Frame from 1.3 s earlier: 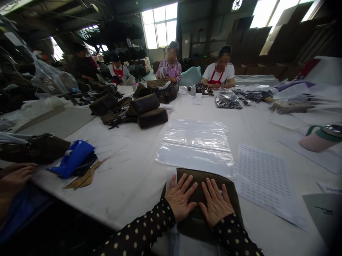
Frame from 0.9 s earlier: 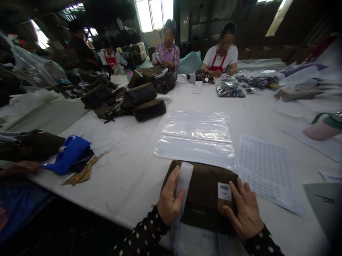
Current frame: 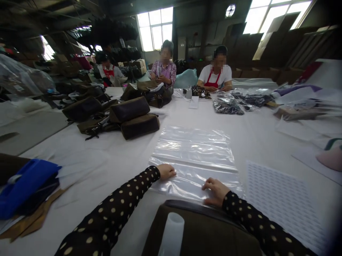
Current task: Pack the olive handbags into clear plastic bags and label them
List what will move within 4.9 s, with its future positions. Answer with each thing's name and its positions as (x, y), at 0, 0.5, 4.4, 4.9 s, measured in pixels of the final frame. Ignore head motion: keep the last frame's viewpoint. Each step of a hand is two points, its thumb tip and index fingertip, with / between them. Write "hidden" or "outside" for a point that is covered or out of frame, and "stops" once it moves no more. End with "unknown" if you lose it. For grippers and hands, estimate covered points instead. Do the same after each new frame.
right hand: (205, 201)/(203, 192) (206, 186)/(206, 192) unknown

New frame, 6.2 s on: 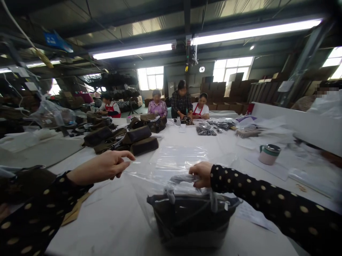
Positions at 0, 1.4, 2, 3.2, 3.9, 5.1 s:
olive handbag with tag: (193, 219) (184, 209) (184, 164) (200, 184) stops
clear plastic bag: (190, 203) (184, 192) (186, 167) (206, 196) stops
sheet of barcode labels: (256, 215) (256, 215) (256, 215) (239, 206) (236, 215) (233, 215)
left hand: (133, 163)/(134, 164) (132, 171)/(136, 171) (142, 161)/(141, 165) (232, 187)/(229, 185) (236, 203)/(232, 198) (240, 199)/(238, 204)
right hand: (195, 182)/(191, 175) (229, 175)/(226, 177) (230, 171)/(230, 175) (267, 220)/(265, 215) (250, 205)/(247, 203) (244, 200)/(244, 202)

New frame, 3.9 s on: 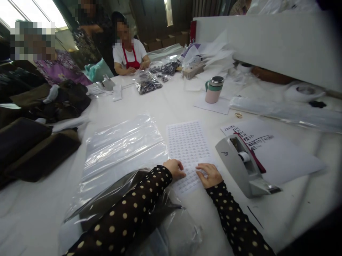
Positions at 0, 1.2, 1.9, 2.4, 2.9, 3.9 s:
sheet of barcode labels: (191, 174) (191, 180) (190, 178) (191, 182) (191, 180) (195, 164)
small barcode sticker: hidden hidden hidden hidden (191, 185) (223, 196)
left hand: (186, 176)/(182, 169) (189, 171)/(188, 178) (190, 182)/(186, 191) (192, 180)/(190, 188) unknown
right hand: (199, 170)/(197, 168) (191, 175)/(192, 175) (194, 188)/(194, 188) (195, 187)/(195, 186) (198, 188)/(198, 189) (225, 197)/(222, 199)

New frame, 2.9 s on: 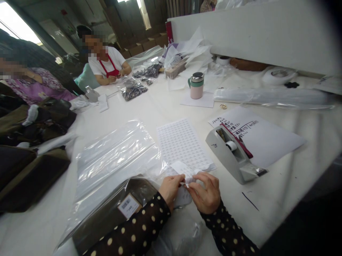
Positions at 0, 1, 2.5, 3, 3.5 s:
olive handbag with tag: (115, 217) (115, 217) (113, 251) outside (128, 246)
clear plastic bag: (126, 219) (126, 219) outside outside outside
sheet of barcode labels: (183, 179) (186, 162) (185, 167) stops
small barcode sticker: (183, 183) (215, 188) hidden hidden hidden
right hand: (190, 185)/(190, 186) (218, 189)/(215, 192) unknown

